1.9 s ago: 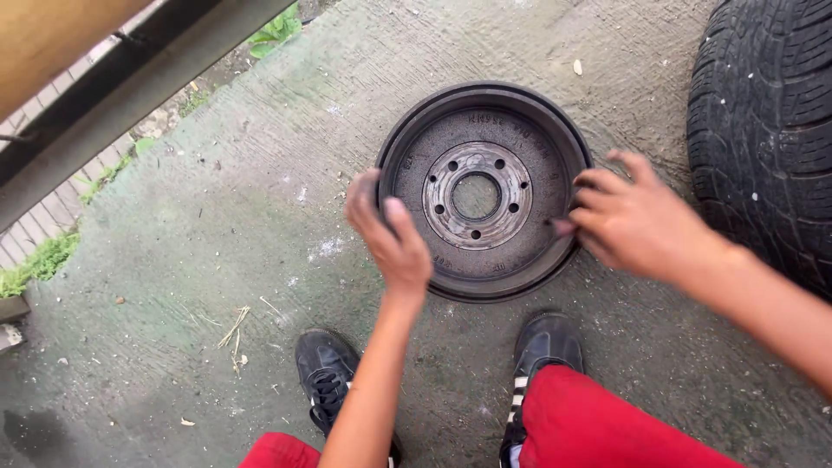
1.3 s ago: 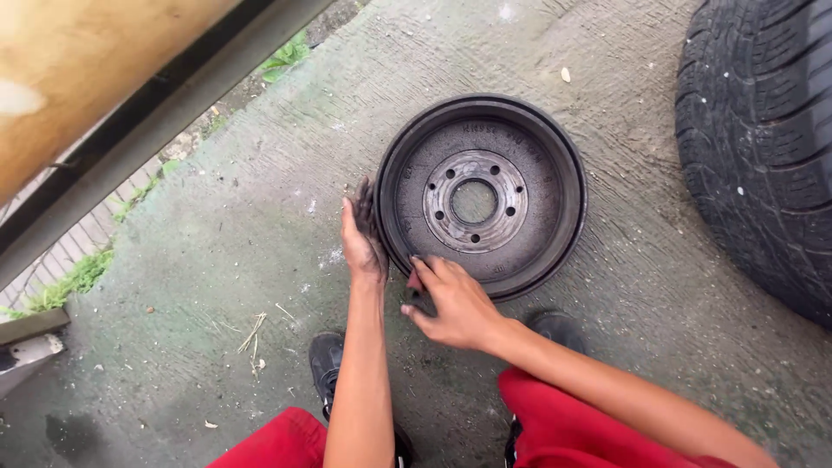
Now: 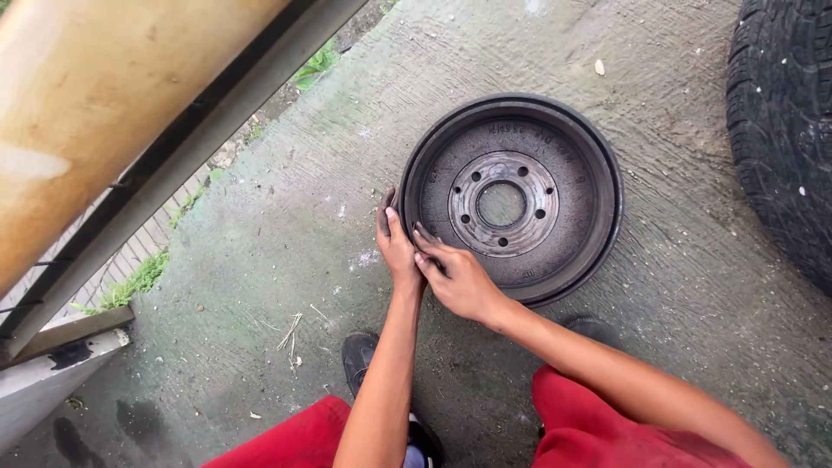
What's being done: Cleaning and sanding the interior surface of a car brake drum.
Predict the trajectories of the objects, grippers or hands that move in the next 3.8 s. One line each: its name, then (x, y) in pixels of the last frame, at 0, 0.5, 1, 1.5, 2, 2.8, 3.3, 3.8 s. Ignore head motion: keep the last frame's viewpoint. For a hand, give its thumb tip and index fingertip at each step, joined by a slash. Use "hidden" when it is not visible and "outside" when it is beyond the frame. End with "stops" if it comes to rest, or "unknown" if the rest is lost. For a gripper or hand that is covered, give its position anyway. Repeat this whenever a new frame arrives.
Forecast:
small folded piece of sandpaper: (424, 247) (418, 209) (427, 189) (428, 181) (414, 204) hidden hidden (521, 111)
right hand: (417, 252)/(412, 224) (412, 228)/(410, 199) (414, 196)/(417, 173) (423, 180)/(430, 155) (411, 206)/(417, 178) (421, 182)/(423, 158) (470, 129)/(461, 127) (518, 115)/(503, 111)

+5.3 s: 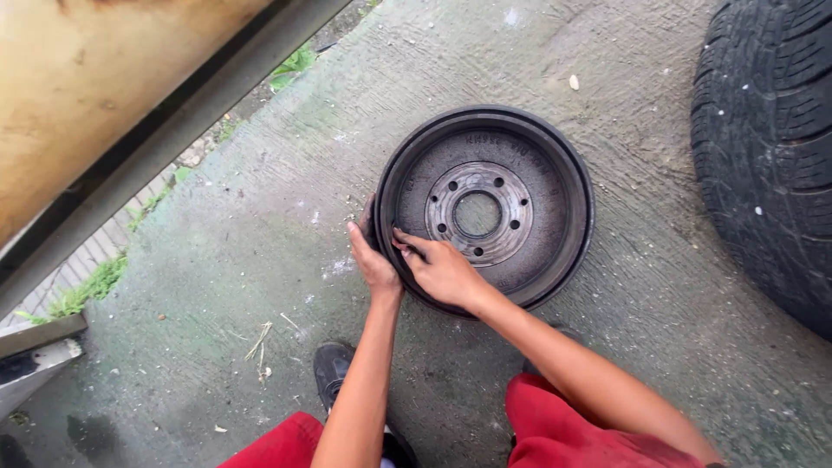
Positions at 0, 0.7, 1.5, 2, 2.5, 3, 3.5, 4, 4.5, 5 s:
dark metal brake drum: (484, 211) (477, 201) (454, 215) (441, 217) (438, 219) (436, 217) stops
small folded piece of sandpaper: (408, 247) (441, 301) (536, 255) (550, 207) (564, 202) (563, 187) (534, 162) (519, 156) (522, 143) (524, 124)
left hand: (348, 222)/(374, 195) (351, 221)/(372, 196) (382, 215)/(379, 204) (383, 218)/(379, 206) (384, 218)/(381, 205) (382, 218)/(380, 206) (379, 215)/(378, 203) stops
right hand: (406, 257)/(398, 235) (425, 298)/(428, 288) (528, 265)/(534, 254) (557, 228)/(546, 212) (573, 208)/(561, 195) (565, 199)/(557, 189) (552, 176)/(536, 164) (520, 164)/(496, 150) (511, 151)/(509, 122) (521, 138)/(543, 112)

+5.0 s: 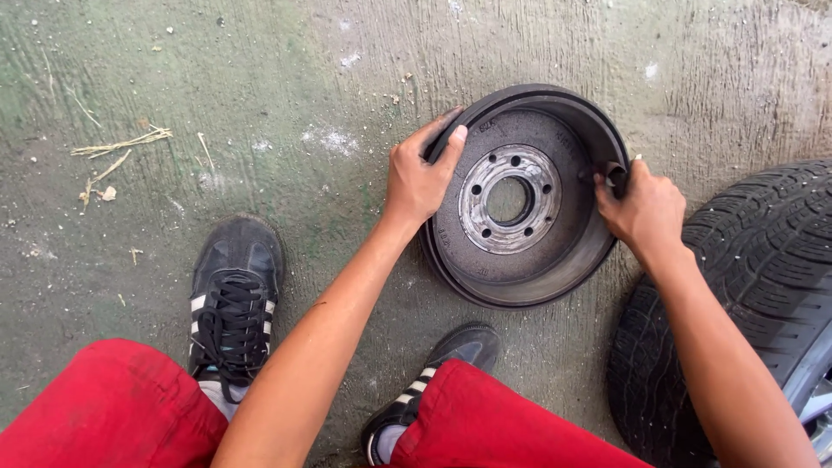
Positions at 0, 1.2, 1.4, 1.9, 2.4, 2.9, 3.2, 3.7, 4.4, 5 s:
small folded piece of sandpaper: (610, 175) (587, 142) (593, 140) (584, 137) (585, 143) (603, 170) (599, 169) (613, 231) (572, 271) (560, 277)
right hand: (601, 185)/(628, 182) (585, 139)/(615, 135) (585, 151)/(604, 131) (589, 155)/(610, 137) (588, 157)/(608, 133) (589, 187)/(615, 173) (590, 194)/(619, 174) (591, 228)/(627, 200) (549, 278)/(623, 258) (538, 283)/(602, 269)

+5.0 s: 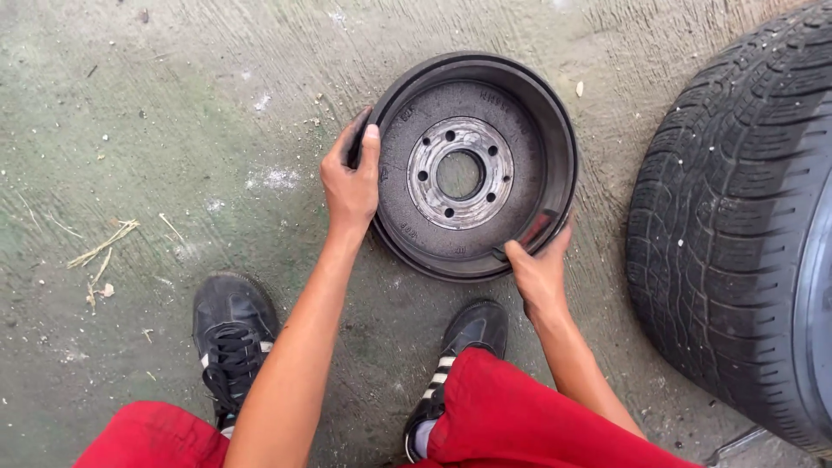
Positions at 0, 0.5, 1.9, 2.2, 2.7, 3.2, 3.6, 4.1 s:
small folded piece of sandpaper: (533, 231) (517, 248) (473, 258) (471, 262) (466, 267) (466, 270) (452, 268) hidden
right hand: (511, 245)/(574, 210) (509, 256)/(547, 218) (485, 251)/(478, 246) (476, 257)/(472, 252) (463, 288)/(455, 267) (443, 298)/(457, 269) (439, 296)/(445, 263) (431, 299)/(459, 275)

